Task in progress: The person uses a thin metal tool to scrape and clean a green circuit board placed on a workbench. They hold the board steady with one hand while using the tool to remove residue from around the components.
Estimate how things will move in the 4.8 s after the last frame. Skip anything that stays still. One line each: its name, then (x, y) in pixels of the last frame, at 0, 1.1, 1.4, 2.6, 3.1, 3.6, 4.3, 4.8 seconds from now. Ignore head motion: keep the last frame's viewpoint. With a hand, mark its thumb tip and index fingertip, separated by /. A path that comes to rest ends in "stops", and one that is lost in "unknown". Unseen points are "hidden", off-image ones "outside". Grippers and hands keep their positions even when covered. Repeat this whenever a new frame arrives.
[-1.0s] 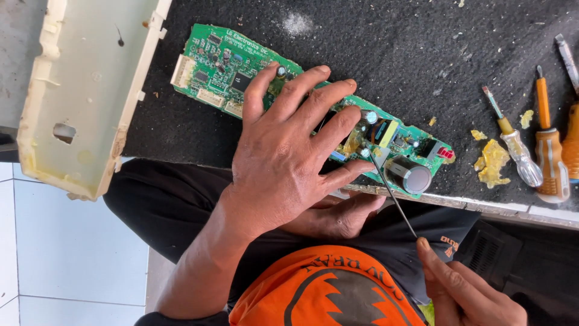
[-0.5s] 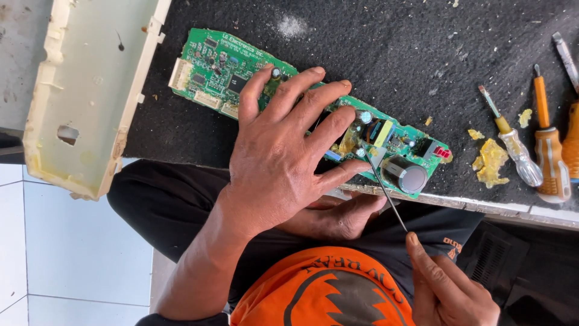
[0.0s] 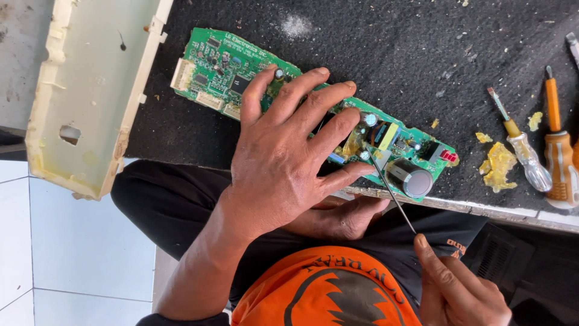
thin metal scraping tool: (396, 201) (406, 208) (398, 210) (393, 215) (391, 209) (395, 202) (405, 212) (415, 221)
left hand: (376, 160)/(349, 122) (375, 159)/(351, 117) (385, 157)/(359, 116) (397, 159)/(361, 121) (394, 157)/(361, 120) (390, 160)/(357, 121) (365, 162)/(362, 120) (342, 155)/(345, 168)
right hand: (431, 250)/(424, 240) (445, 265)/(437, 246) (457, 265)/(435, 244) (452, 253)/(429, 240) (448, 269)/(429, 240) (446, 249)/(433, 233) (452, 261)/(431, 245) (449, 285)/(450, 271)

